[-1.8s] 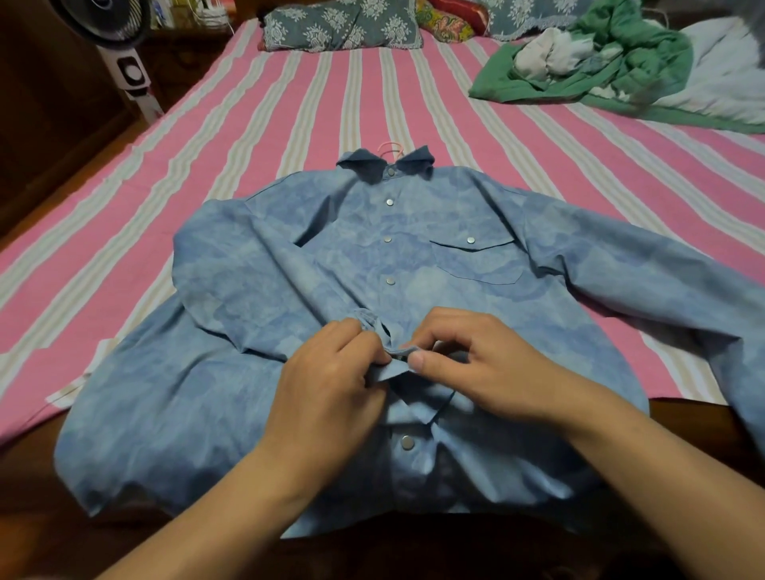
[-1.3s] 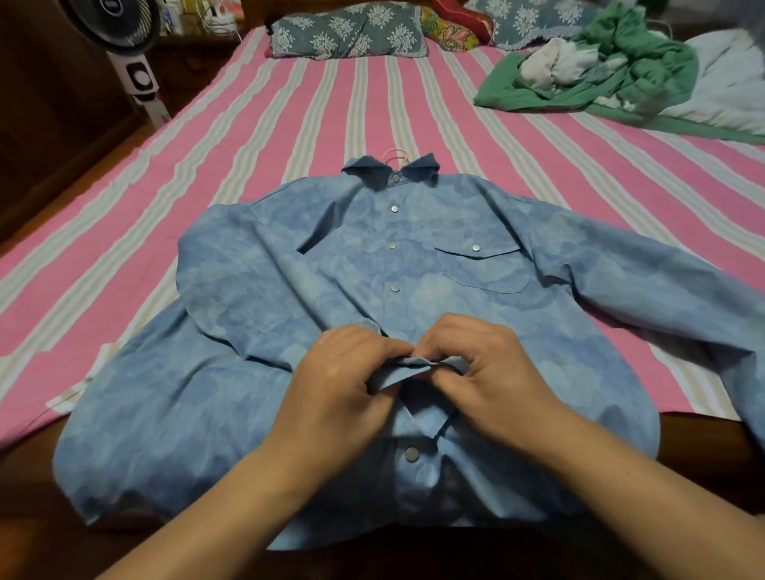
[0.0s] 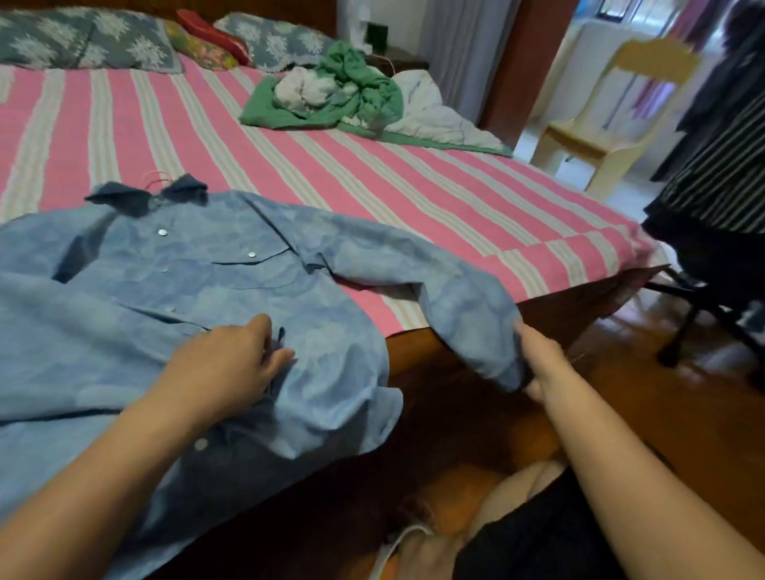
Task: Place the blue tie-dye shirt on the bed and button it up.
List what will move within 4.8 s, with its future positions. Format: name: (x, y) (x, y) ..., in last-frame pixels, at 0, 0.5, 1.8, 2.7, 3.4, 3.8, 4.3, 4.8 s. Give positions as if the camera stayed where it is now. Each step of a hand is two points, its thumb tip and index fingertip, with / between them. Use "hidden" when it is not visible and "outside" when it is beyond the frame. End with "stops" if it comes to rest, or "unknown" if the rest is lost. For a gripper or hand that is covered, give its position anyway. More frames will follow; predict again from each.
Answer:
blue tie-dye shirt: (179, 329) (168, 327) (142, 345) (123, 355) (121, 357) (126, 356) (120, 355) (116, 356)
left hand: (295, 344)/(262, 342) (174, 291)/(184, 299) (81, 355)/(45, 353) (81, 401)/(39, 405) (79, 402)/(48, 409) (55, 414)/(31, 410) (57, 361)/(9, 374) (59, 369)/(27, 353)
right hand: (497, 317)/(509, 337) (501, 174)/(502, 158) (136, 314)/(120, 310) (86, 367)/(82, 372) (88, 378)/(89, 384) (103, 393)/(77, 404) (127, 367)/(67, 382) (123, 370)/(93, 387)

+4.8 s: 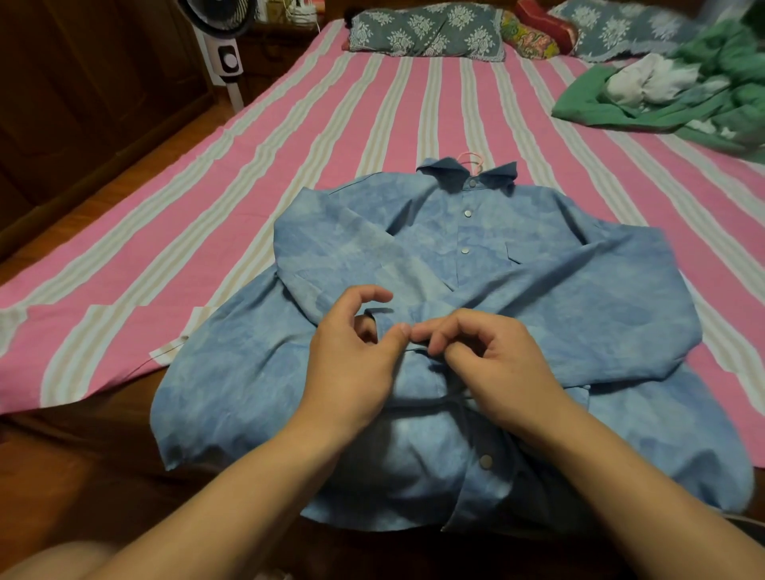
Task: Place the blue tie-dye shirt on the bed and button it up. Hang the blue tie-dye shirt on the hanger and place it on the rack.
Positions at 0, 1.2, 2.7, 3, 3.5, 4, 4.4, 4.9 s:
blue tie-dye shirt: (452, 335) (486, 374) (457, 229) (456, 240) outside outside outside hidden
salmon pink hanger: (471, 167) (471, 167) (471, 167) (475, 163) outside outside outside hidden
left hand: (404, 324)/(393, 300) (306, 395)/(291, 417) (432, 240)/(430, 213) (427, 242)/(426, 216) outside outside outside unknown
right hand: (448, 349)/(432, 357) (694, 435)/(706, 469) (481, 168)/(494, 179) (488, 186)/(500, 192) outside outside outside unknown

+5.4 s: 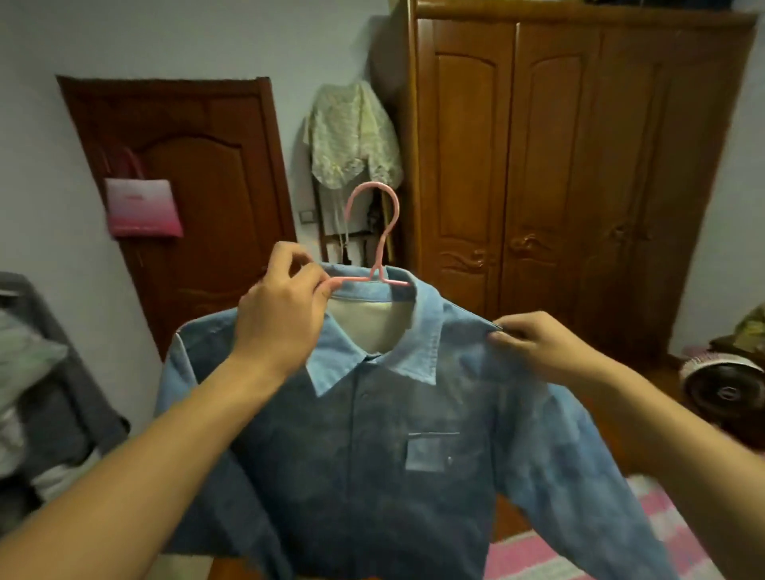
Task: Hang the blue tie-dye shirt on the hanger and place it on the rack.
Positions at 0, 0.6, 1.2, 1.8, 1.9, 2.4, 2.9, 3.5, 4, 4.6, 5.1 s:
blue tie-dye shirt: (377, 448) (243, 456) (233, 462) (132, 496) (64, 490) outside outside outside stops
salmon pink hanger: (377, 270) (184, 304) (148, 327) outside outside outside outside outside outside outside hidden
bright pink wire hanger: hidden outside outside outside outside outside outside outside outside outside (55, 407)
left hand: (335, 277)/(322, 277) (137, 337)/(152, 316) (27, 408)/(18, 417) outside outside outside outside outside outside outside (111, 409)/(130, 406)
right hand: (486, 335)/(479, 344) (322, 322)/(315, 318) (253, 331)/(269, 340) (125, 411)/(141, 415) (49, 392)/(77, 395) outside outside outside outside outside (177, 398)/(170, 420)

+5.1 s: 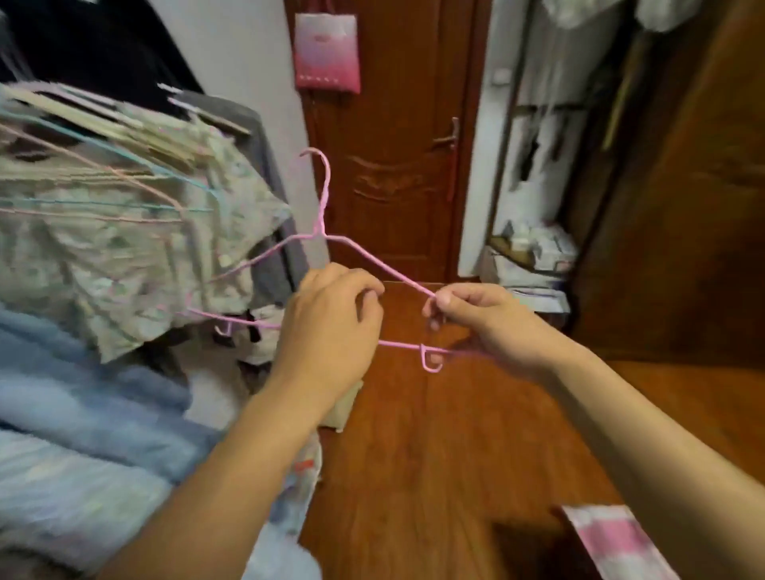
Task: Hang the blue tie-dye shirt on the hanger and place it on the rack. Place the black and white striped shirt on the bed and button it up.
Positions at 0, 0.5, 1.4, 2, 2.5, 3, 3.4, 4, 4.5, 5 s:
bright pink wire hanger: (325, 281) outside hidden hidden hidden hidden hidden hidden hidden hidden
left hand: (366, 292)/(380, 292) outside unknown
right hand: (433, 296)/(420, 319) outside unknown

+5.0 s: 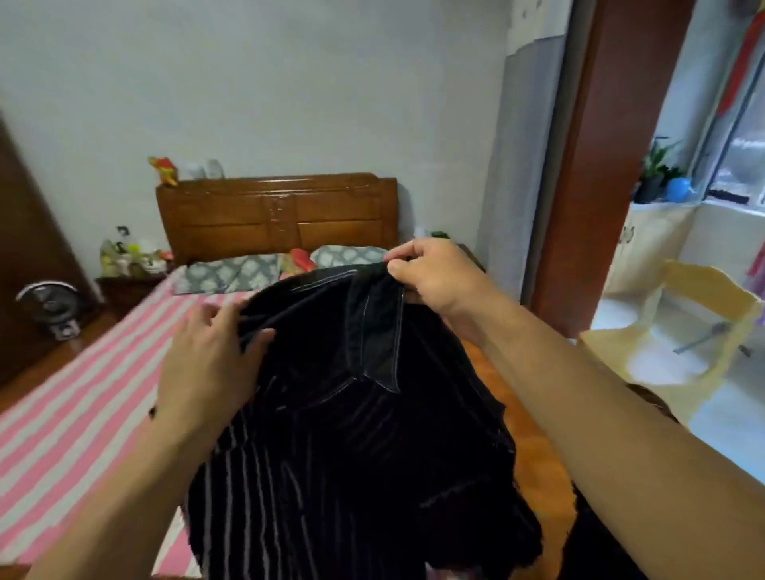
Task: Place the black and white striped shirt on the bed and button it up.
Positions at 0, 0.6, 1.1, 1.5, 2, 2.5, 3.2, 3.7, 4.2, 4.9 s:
bright pink wire hanger: (282, 432) (282, 432) (282, 432) (282, 432) (282, 432) (282, 432) (282, 432) (282, 432) (280, 430) (238, 410)
black and white striped shirt: (353, 425) (196, 502) outside outside outside outside (61, 476) (152, 523) (145, 532) (156, 535)
left hand: (269, 334)/(247, 308) (21, 353)/(40, 345) outside outside outside outside outside (73, 487)/(81, 493) (105, 495)/(108, 496) (86, 487)/(58, 485)
right hand: (384, 269)/(377, 268) (140, 486)/(150, 481) outside outside outside outside (81, 319)/(67, 316) (191, 486)/(187, 481) (246, 471)/(257, 476) (195, 459)/(208, 458)

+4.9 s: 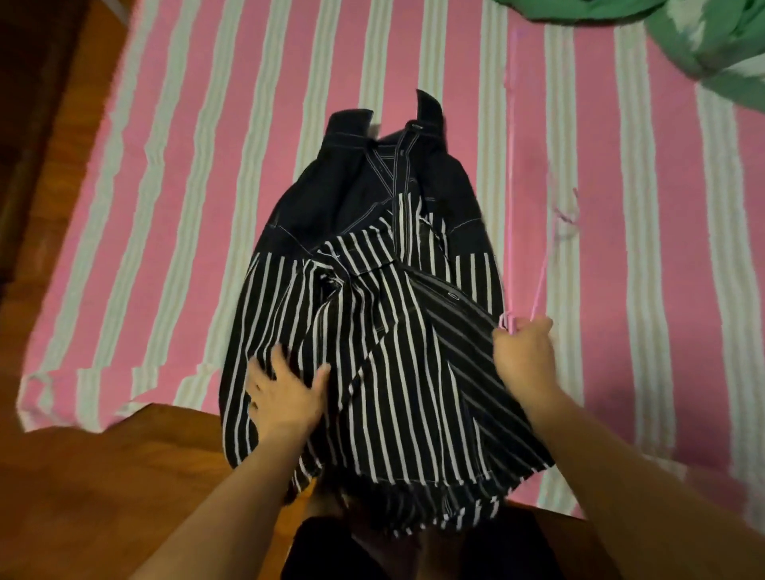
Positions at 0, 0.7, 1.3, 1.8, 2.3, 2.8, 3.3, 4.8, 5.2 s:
bright pink wire hanger: (534, 209) (281, 216) (322, 265) (321, 299) (324, 287) (301, 283) (396, 203) (294, 177) (154, 104)
black and white striped shirt: (377, 329) (311, 323) (342, 323) (315, 332) (311, 332) (313, 326) (322, 317) (337, 295) (304, 270)
left hand: (321, 360)/(270, 346) (41, 239)/(13, 229) (287, 425)/(265, 449) (163, 442)/(152, 435) (315, 448)/(309, 460) (331, 413)/(305, 426) (317, 305)/(310, 306) (281, 179)/(286, 185) (250, 175)/(260, 174)
right hand: (497, 329)/(518, 326) (390, 327)/(413, 321) (419, 369)/(435, 359) (415, 408)/(434, 394) (380, 417)/(396, 408) (370, 404)/(376, 393) (463, 306)/(476, 295) (354, 246)/(370, 219) (327, 173)/(338, 176)

